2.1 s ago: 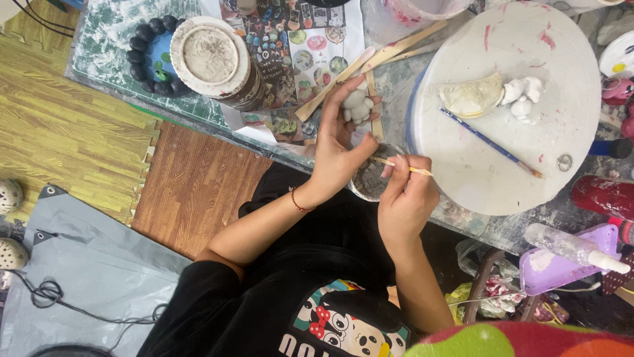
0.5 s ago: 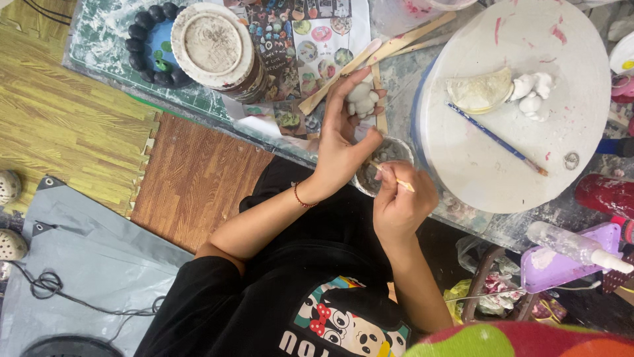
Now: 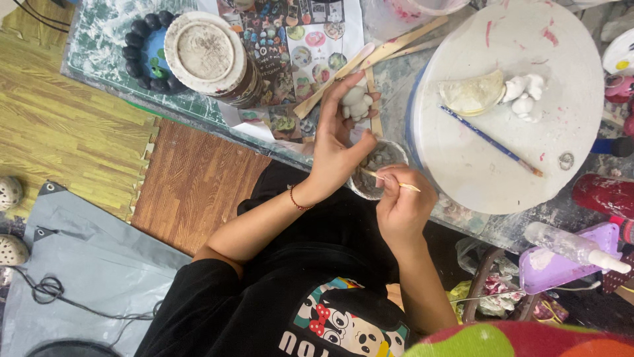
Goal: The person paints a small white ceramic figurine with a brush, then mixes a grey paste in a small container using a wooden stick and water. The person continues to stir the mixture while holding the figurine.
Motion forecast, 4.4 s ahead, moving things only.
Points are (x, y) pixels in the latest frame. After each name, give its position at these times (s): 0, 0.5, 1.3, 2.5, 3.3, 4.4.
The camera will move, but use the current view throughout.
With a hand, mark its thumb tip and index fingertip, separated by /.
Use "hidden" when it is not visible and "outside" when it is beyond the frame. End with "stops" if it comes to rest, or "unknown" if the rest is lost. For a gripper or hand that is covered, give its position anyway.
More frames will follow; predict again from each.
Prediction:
right hand: (386, 168)/(388, 174) (372, 170)/(376, 174) (373, 172)/(374, 174) (378, 174)/(381, 179) (370, 170)/(375, 174) (374, 166)/(376, 169)

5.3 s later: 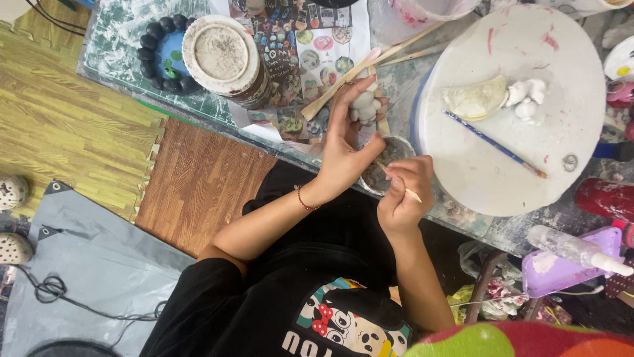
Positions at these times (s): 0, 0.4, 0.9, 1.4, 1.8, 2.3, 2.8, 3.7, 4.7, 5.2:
right hand: (392, 171)/(390, 170) (383, 162)/(384, 167) (379, 169)/(381, 171) (390, 160)/(391, 166) (387, 155)/(389, 163) (389, 160)/(387, 165) (389, 168)/(390, 167) (374, 164)/(379, 166) (383, 162)/(382, 162) (390, 161)/(388, 159)

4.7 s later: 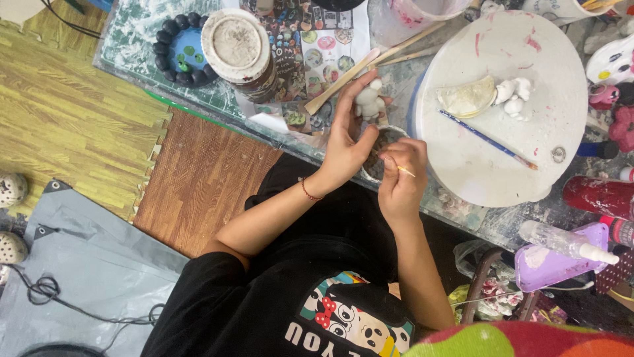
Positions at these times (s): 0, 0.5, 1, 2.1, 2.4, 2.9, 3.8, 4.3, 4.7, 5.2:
thin wooden stirring stick: (397, 166) (399, 164) (398, 164) (405, 160) (405, 160) (391, 159) (399, 168) (388, 183) (378, 186) (387, 169)
right hand: (384, 154)/(383, 155) (391, 152)/(388, 152) (391, 148)/(390, 151) (398, 153)/(402, 153) (397, 151)/(404, 151) (375, 151)/(386, 150) (388, 156)/(397, 160) (373, 169)/(383, 166) (364, 173)/(373, 168) (382, 171)/(388, 168)

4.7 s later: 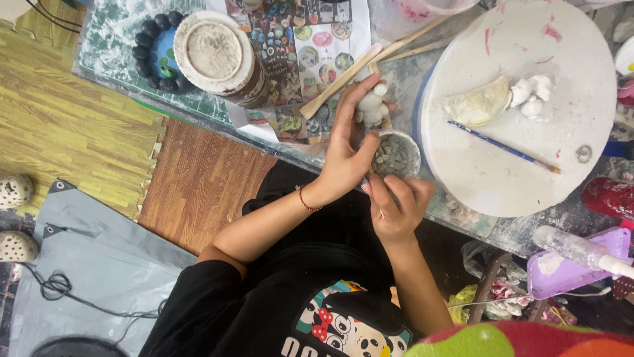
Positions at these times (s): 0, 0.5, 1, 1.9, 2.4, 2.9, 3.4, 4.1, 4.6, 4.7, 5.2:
thin wooden stirring stick: (376, 196) (385, 181) (398, 184) (390, 185) (399, 185) (406, 166) (404, 170) (395, 164) (392, 155) (393, 156) (402, 162)
right hand: (362, 181)/(371, 178) (380, 182)/(387, 179) (391, 177)/(396, 175) (380, 175)/(385, 172) (397, 177)/(400, 176) (397, 155)/(402, 163) (395, 157)/(400, 164) (381, 155)/(391, 157) (378, 149)/(388, 155) (380, 149)/(390, 155) (389, 155)/(398, 160)

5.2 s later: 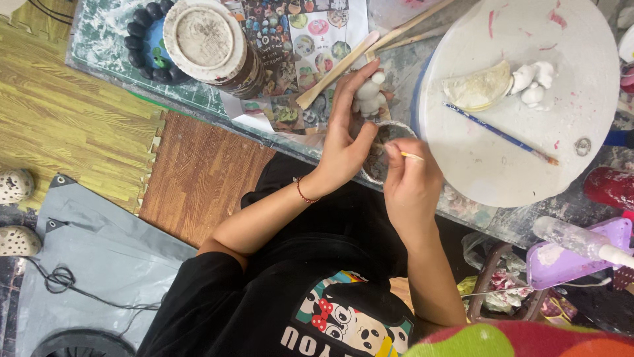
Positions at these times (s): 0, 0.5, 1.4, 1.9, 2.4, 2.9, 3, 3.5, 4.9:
thin wooden stirring stick: (401, 152) (384, 162) (399, 168) (402, 160) (401, 157) (394, 153) (392, 152) (403, 158) (400, 160)
right hand: (388, 145)/(396, 149) (370, 151)/(380, 153) (386, 156)/(392, 155) (395, 149)/(400, 152) (395, 145)/(404, 152) (381, 140)/(392, 148) (381, 141)/(392, 149) (395, 146)/(402, 151) (384, 148)/(396, 154)

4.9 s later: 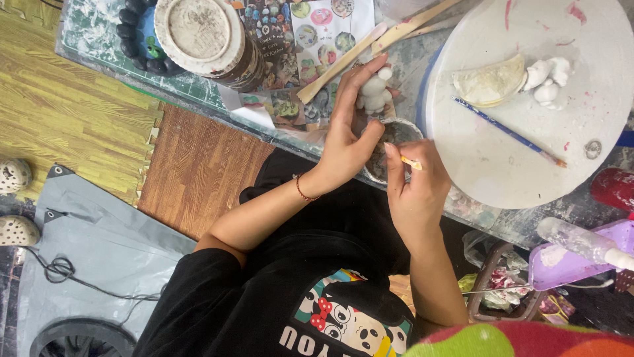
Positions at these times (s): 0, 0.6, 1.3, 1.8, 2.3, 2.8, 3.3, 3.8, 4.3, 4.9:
small white clay figurine: (374, 91) (373, 94) (375, 94) (377, 95) (375, 93) (357, 92) (345, 97) (334, 101) stops
small cup of grey paste: (392, 148) (392, 152) (395, 151) (398, 149) (397, 143) (394, 151) (394, 151) (396, 153) (384, 164) (382, 166)
thin wooden stirring stick: (403, 159) (407, 163) (424, 172) (399, 174) (385, 171) (398, 191) (410, 187) (420, 175) (401, 162) (405, 171)
left hand: (376, 123)/(382, 65) (373, 125)/(379, 69) (387, 118)/(382, 68) (385, 121)/(384, 68) (386, 120)/(382, 70) (357, 109)/(364, 61) (358, 122)/(353, 69) (392, 187)/(392, 109) (378, 190)/(395, 128) (373, 195)/(399, 131)
right hand: (387, 145)/(399, 152) (394, 152)/(405, 156) (420, 163)/(427, 172) (393, 171)/(400, 164) (375, 162)/(383, 161) (390, 189)/(402, 188) (404, 188)/(417, 187) (419, 184)/(429, 178) (406, 172)/(410, 162) (425, 193)/(417, 176)

